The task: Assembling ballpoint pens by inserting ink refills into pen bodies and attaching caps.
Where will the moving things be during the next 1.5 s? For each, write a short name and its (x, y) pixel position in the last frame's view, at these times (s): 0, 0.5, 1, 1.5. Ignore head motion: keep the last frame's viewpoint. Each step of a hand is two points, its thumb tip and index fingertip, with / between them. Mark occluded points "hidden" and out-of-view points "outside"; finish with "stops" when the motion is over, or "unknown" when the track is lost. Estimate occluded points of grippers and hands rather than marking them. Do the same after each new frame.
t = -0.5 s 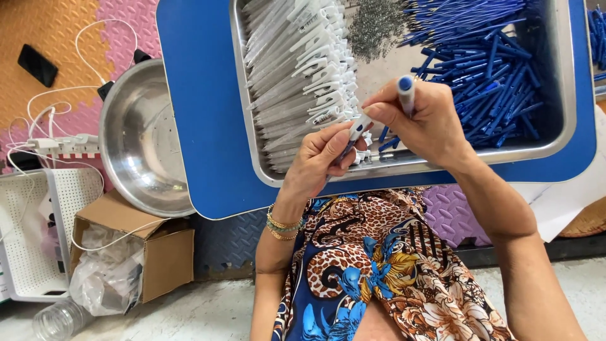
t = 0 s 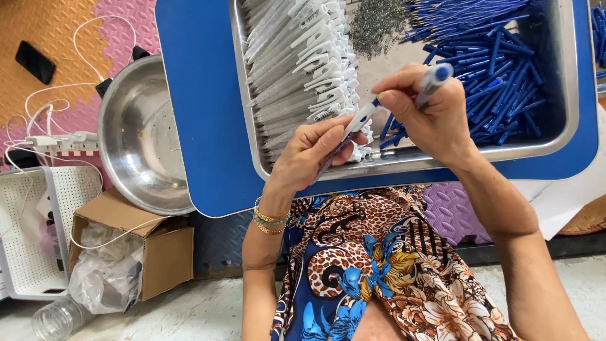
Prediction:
blue and white ballpoint pen: (428, 88) (391, 138) (455, 140) (432, 154)
left hand: (341, 134)/(359, 115) (335, 122)/(352, 112) (338, 118)/(351, 102) (338, 120)/(346, 103)
right hand: (380, 95)/(378, 94) (366, 105)/(363, 87) (366, 132)/(374, 125) (356, 128)/(362, 129)

